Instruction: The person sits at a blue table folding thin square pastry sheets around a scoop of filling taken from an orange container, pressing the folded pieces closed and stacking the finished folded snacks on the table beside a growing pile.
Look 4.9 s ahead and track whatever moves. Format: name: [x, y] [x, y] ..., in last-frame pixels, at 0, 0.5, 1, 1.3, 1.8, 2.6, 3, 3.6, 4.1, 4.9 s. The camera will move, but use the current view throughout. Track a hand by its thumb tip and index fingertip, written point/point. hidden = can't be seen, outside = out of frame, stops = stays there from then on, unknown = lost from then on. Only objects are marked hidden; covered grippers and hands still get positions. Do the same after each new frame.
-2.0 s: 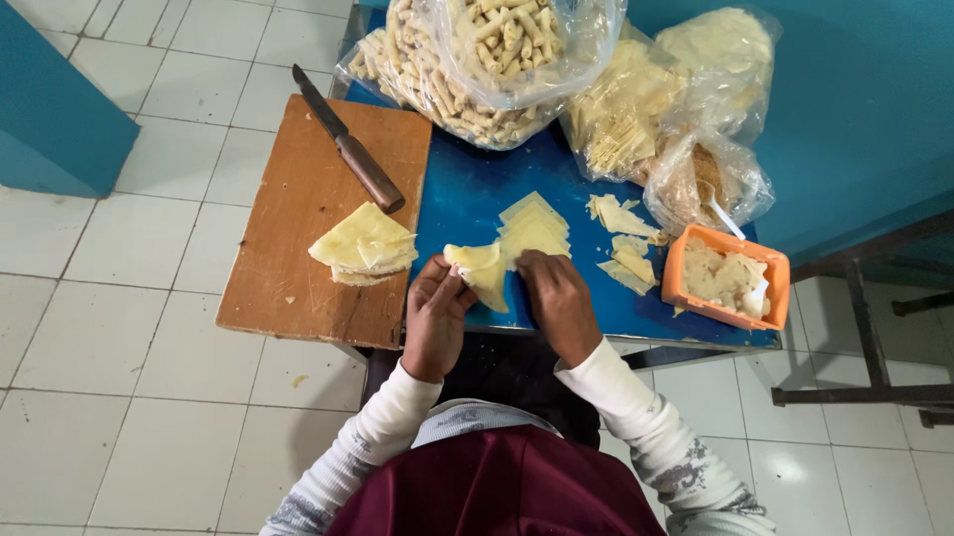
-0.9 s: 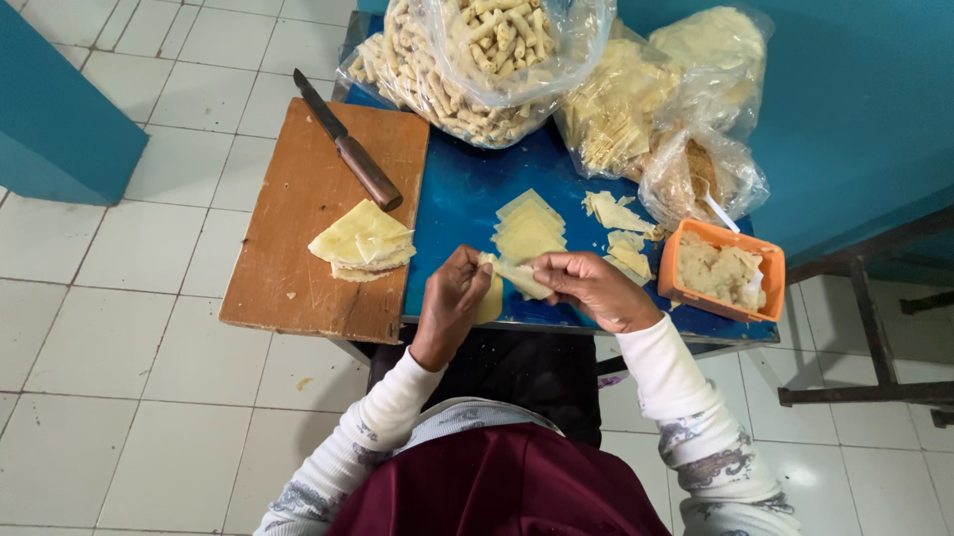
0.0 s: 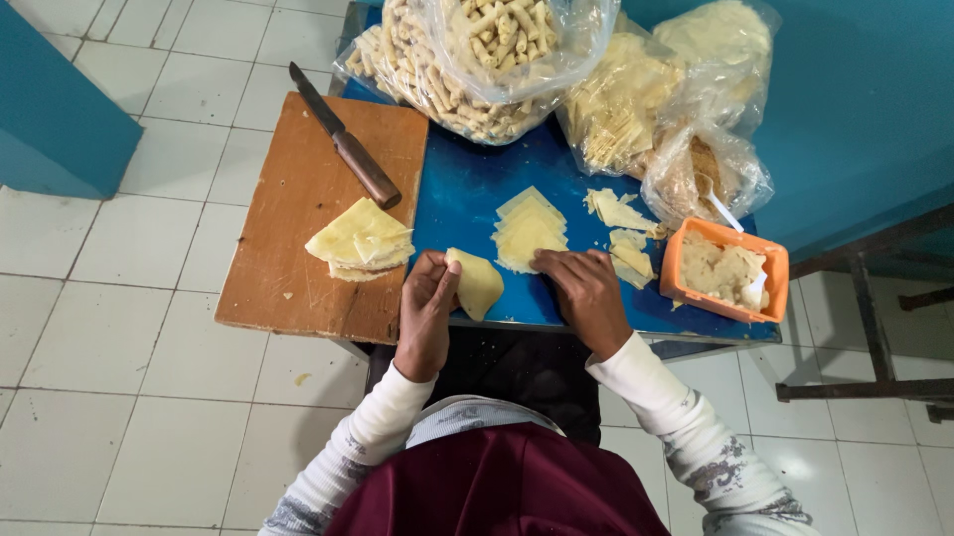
thin yellow pastry wrapper: [475, 283] [486, 282] [504, 285] [515, 288] [495, 279] [499, 288] [509, 296] [521, 305] [515, 296] [531, 282]
left hand: [454, 262]/[458, 269] [458, 264]/[469, 267] [487, 272]/[493, 279] [515, 276]/[499, 275] [480, 281]/[465, 275] [494, 301]/[472, 248] [498, 309]/[471, 238] [505, 320]/[480, 246] [504, 312]/[476, 236] [515, 287]/[501, 237]
right hand: [551, 270]/[539, 264] [559, 280]/[538, 260] [514, 279]/[514, 274] [532, 280]/[525, 283] [565, 255]/[565, 250] [508, 288]/[504, 273] [520, 289]/[516, 275] [555, 257]/[553, 259] [546, 294]/[546, 287] [540, 268]/[558, 252]

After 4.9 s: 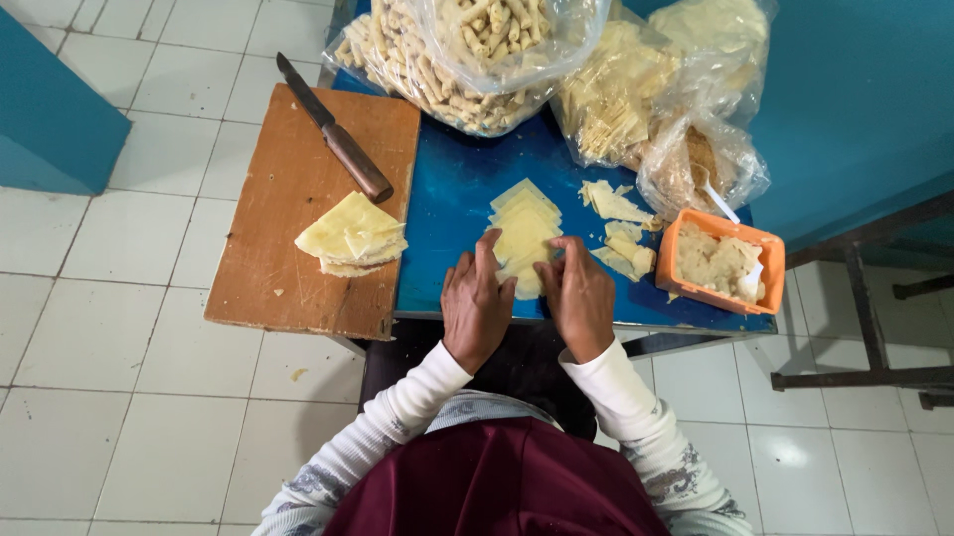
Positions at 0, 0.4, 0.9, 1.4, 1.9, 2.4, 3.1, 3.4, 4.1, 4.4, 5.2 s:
thin yellow pastry wrapper: [526, 275] [529, 278] [526, 280] [523, 279] [524, 299] [522, 287] [527, 277] [534, 279] stops
left hand: [511, 280]/[495, 230] [515, 269]/[508, 256] [509, 276]/[513, 270] [509, 272]/[506, 240] [513, 263]/[516, 238] [507, 261]/[514, 235] [516, 255]/[517, 237] [518, 288]/[524, 266] [516, 307]/[520, 279] [517, 307]/[520, 279] [514, 306]/[513, 273]
right hand: [536, 261]/[554, 244] [538, 272]/[554, 252] [533, 270]/[550, 259] [526, 268]/[540, 240] [540, 298]/[531, 284] [533, 276]/[536, 262] [527, 268]/[548, 233] [573, 260]/[573, 237] [693, 309]/[706, 291] [685, 307]/[699, 289] [578, 280]/[538, 250]

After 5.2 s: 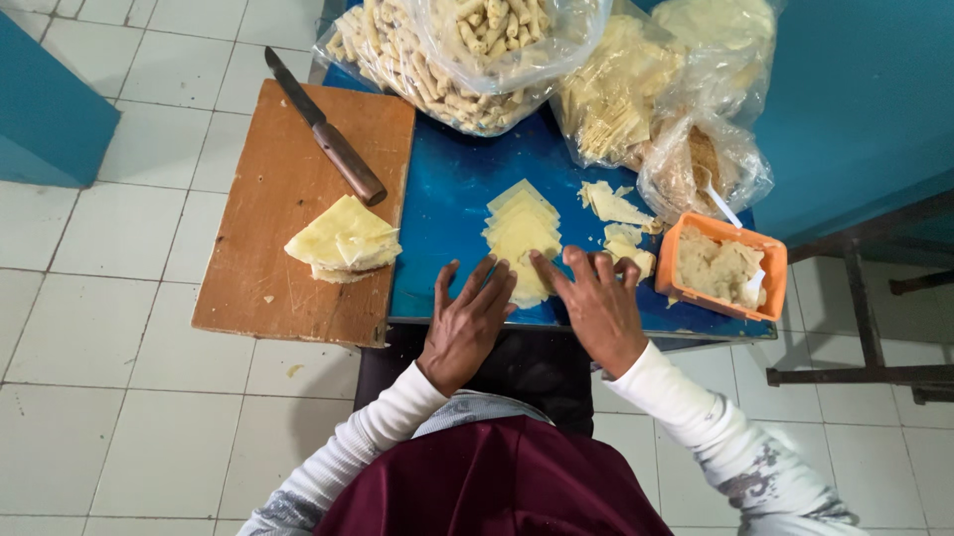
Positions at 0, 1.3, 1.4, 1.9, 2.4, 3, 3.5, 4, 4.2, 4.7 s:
left hand: [511, 306]/[511, 273] [520, 304]/[510, 281] [520, 304]/[511, 280] [521, 307]/[512, 285] [535, 318]/[514, 284] [520, 274]/[513, 222] [522, 266]/[511, 223] stops
right hand: [576, 281]/[535, 250] [574, 254]/[525, 229] [576, 250]/[530, 221] [575, 262]/[523, 235] [577, 247]/[527, 217] [574, 241]/[521, 217] [579, 214]/[541, 194] [572, 228]/[523, 208] [576, 216]/[520, 195] [578, 191]/[541, 167]

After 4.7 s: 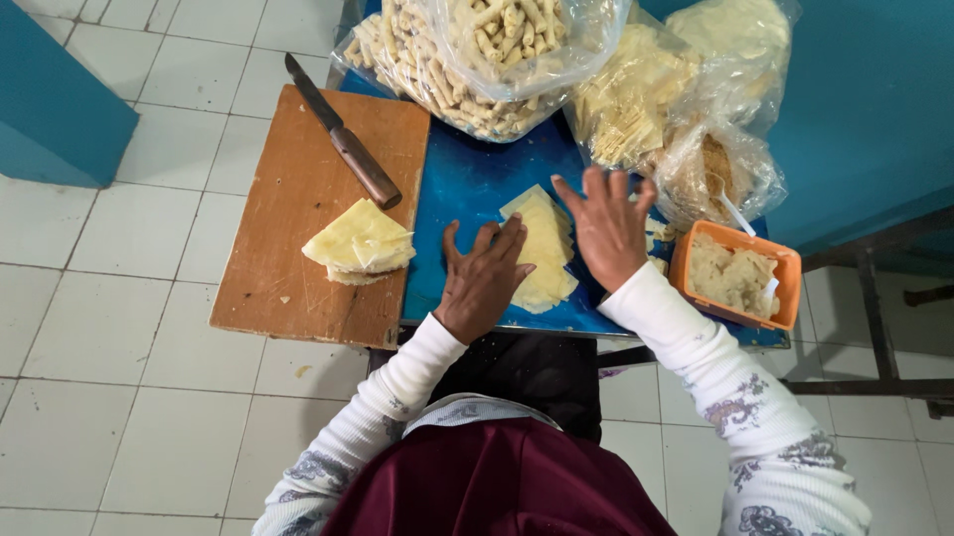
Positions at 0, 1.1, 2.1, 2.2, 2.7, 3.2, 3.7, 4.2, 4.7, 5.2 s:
white plastic spoon: [735, 214] [735, 214] [735, 214] [735, 214] [717, 206] [729, 208] [736, 204] [735, 208] [651, 222] [558, 277]
left hand: [532, 269]/[522, 228] [516, 314]/[517, 284] [512, 317]/[515, 286] [512, 316]/[515, 285] [513, 313]/[514, 279] [510, 298]/[493, 294] [508, 294]/[500, 295] [504, 294]/[502, 291] [505, 288]/[500, 282] [510, 284]/[500, 263]
right hand: [589, 197]/[553, 173] [735, 329]/[724, 269] [719, 358]/[724, 302] [702, 355]/[703, 309] [718, 210]/[727, 197] [748, 210]/[743, 211] [753, 206]/[751, 202] [745, 209]/[744, 204] [681, 234]/[668, 227] [585, 276]/[584, 272]

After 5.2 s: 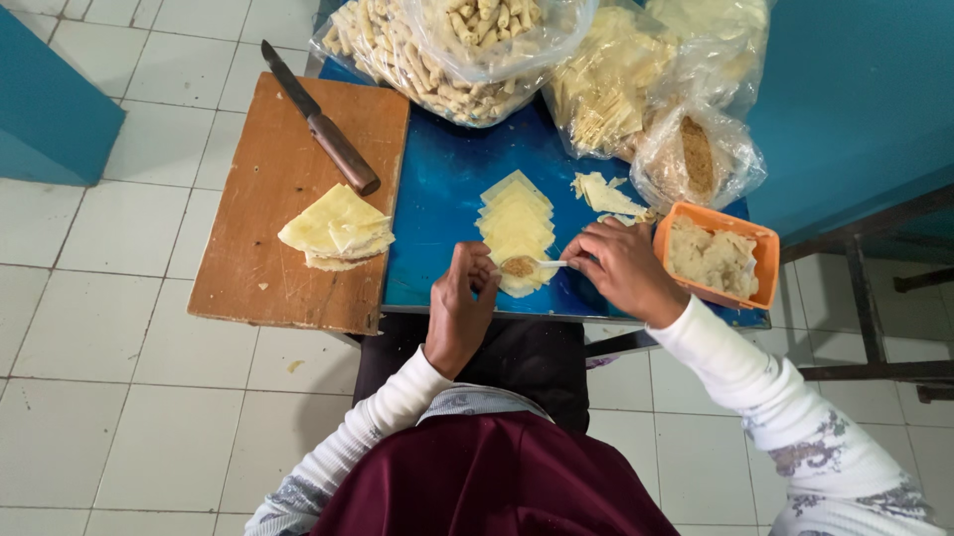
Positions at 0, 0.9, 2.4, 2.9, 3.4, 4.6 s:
white plastic spoon: [543, 264] [717, 170] [710, 192] stops
left hand: [496, 273]/[485, 251] [510, 295]/[507, 260] [522, 306]/[516, 273] [509, 268]/[508, 268] [517, 275]/[513, 271] [503, 283]/[503, 266]
right hand: [571, 264]/[570, 260] [746, 186]/[745, 194] [537, 281]/[535, 276] [532, 266]/[531, 257] [526, 280]/[530, 267] [551, 270]/[524, 233]

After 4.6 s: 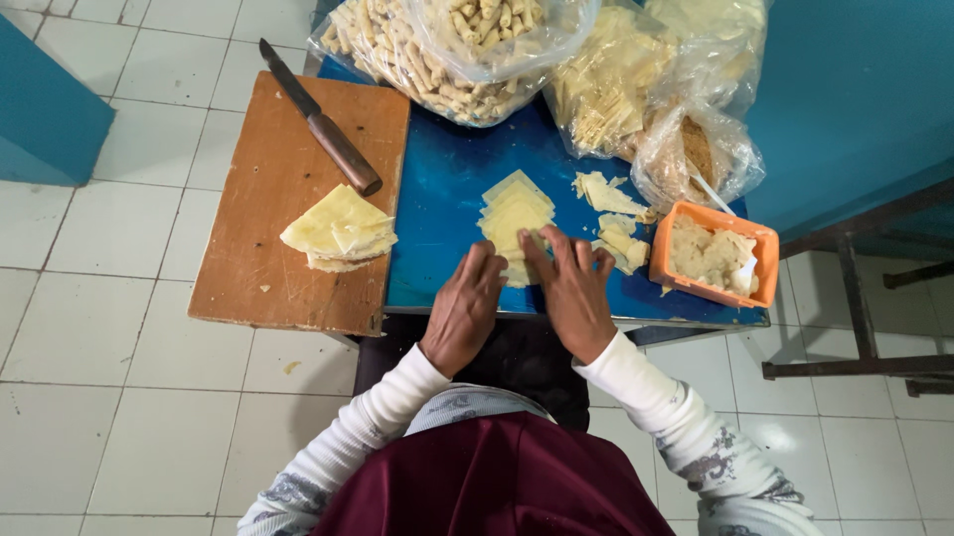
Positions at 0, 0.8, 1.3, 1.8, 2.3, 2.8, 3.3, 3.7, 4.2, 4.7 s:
white plastic spoon: [710, 192] [710, 192] [704, 187] [701, 178] [707, 183] [620, 214] [545, 258] [551, 264] [638, 202] [712, 194]
thin yellow pastry wrapper: [514, 256] [554, 92] [442, 142] stops
left hand: [503, 283]/[503, 266] [496, 297]/[507, 272] [503, 289]/[505, 273] [496, 279]/[487, 266] [495, 275]/[487, 275] [491, 272]/[484, 274] [495, 268]/[492, 272] [502, 268]/[498, 256] [511, 286]/[509, 258] [508, 277]/[507, 256]
right hand: [551, 270]/[524, 233] [569, 104]/[591, 40] [707, 154]/[705, 154] [706, 180]/[708, 174] [718, 184]/[711, 174] [635, 223]/[626, 213] [567, 261]/[561, 255] [584, 268]/[571, 257] [667, 208]/[657, 198] [606, 249]/[595, 244]

